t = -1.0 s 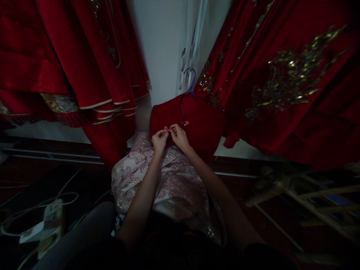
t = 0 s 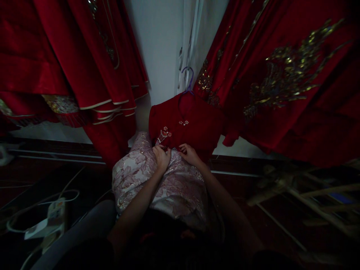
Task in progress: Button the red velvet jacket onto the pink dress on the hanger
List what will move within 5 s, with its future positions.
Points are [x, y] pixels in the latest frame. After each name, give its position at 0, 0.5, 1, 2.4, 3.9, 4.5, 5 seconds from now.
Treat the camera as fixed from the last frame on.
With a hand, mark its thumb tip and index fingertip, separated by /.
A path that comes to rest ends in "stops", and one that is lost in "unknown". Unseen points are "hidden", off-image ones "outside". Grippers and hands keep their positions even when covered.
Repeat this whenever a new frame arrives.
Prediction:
left hand: [168, 149]/[164, 147] [169, 149]/[166, 148] [174, 147]/[172, 143] [179, 154]/[177, 153] [178, 153]/[176, 150] [179, 154]/[179, 151] [179, 155]/[178, 152]
right hand: [180, 152]/[179, 148] [178, 155]/[180, 152] [190, 145]/[191, 143] [182, 151]/[180, 150] [187, 147]/[186, 142] [183, 155]/[181, 150] [182, 153]/[181, 152]

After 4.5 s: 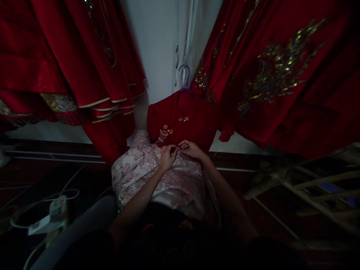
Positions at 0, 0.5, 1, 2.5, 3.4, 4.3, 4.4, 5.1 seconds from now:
left hand: [177, 150]/[177, 147] [177, 151]/[176, 148] [176, 151]/[175, 147] [178, 149]/[176, 149] [169, 129]/[169, 131] stops

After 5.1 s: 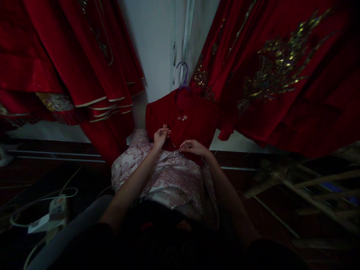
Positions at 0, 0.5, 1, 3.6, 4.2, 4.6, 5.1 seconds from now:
right hand: [181, 151]/[181, 148] [182, 151]/[181, 149] [183, 154]/[182, 151] [114, 154]/[116, 146] [87, 176]/[94, 158] [89, 174]/[95, 157] [89, 170]/[94, 158]

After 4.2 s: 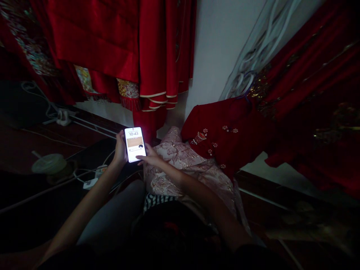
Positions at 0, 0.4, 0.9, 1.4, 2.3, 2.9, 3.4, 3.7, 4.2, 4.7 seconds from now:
smartphone: [135, 144] [136, 143] [136, 144] [136, 144] [136, 144] [136, 144] [137, 145] [139, 147] [142, 150] [145, 153]
left hand: [122, 130]/[132, 133] [123, 130]/[133, 132] [123, 131]/[133, 132] [124, 131]/[133, 132] [124, 131]/[133, 132] [124, 132]/[133, 133] [132, 134]/[131, 134] [137, 138]/[134, 134] [138, 139]/[135, 138] [145, 145]/[140, 141]
right hand: [135, 158]/[140, 144] [136, 158]/[141, 143] [137, 154]/[141, 144] [139, 154]/[141, 144] [141, 150]/[142, 144] [140, 152]/[142, 143] [141, 153]/[143, 145] [142, 155]/[146, 147] [144, 159]/[148, 149] [147, 160]/[150, 152]

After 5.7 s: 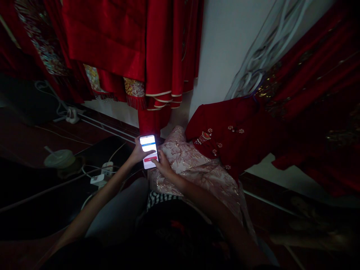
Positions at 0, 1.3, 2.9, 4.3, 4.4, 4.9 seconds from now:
red velvet jacket: [229, 133] [229, 133] [229, 133] [236, 134] [235, 134] [240, 134]
smartphone: [149, 151] [150, 151] [123, 166] [166, 179] stops
left hand: [155, 151]/[144, 138] [142, 136]/[147, 142] [124, 159]/[120, 157] [224, 153]/[224, 146] [222, 151]/[221, 143] [229, 139]/[229, 137]
right hand: [151, 160]/[155, 151] [151, 161]/[155, 151] [151, 160]/[153, 152] [237, 152]/[247, 146] [230, 156]/[238, 149] [263, 166]/[257, 166]

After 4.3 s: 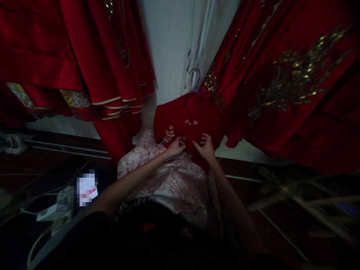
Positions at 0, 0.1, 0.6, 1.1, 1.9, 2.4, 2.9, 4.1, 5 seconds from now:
red velvet jacket: [191, 127] [191, 126] [193, 126] [195, 126] [194, 109] [189, 110] [146, 140] [149, 139] [149, 139]
pink brocade dress: [170, 178] [170, 178] [170, 178] [170, 178] [170, 178] [170, 178] [173, 169] [173, 174] [174, 176]
purple hanger: [195, 90] [195, 90] [195, 90] [195, 90] [195, 90] [195, 90] [195, 90] [195, 90] [189, 104]
left hand: [185, 146]/[185, 140] [184, 144]/[183, 137] [186, 132]/[186, 130] [194, 125]/[192, 110] [167, 114]/[164, 104] [158, 101]/[157, 107] [142, 135]/[136, 131] [163, 127]/[157, 127] [192, 141]/[191, 139]
right hand: [194, 142]/[202, 135] [191, 147]/[197, 139] [214, 149]/[211, 150] [213, 131]/[212, 128] [211, 116]/[219, 112] [217, 118]/[221, 113] [222, 117]/[224, 110] [226, 128]/[224, 129] [235, 122]/[233, 122]

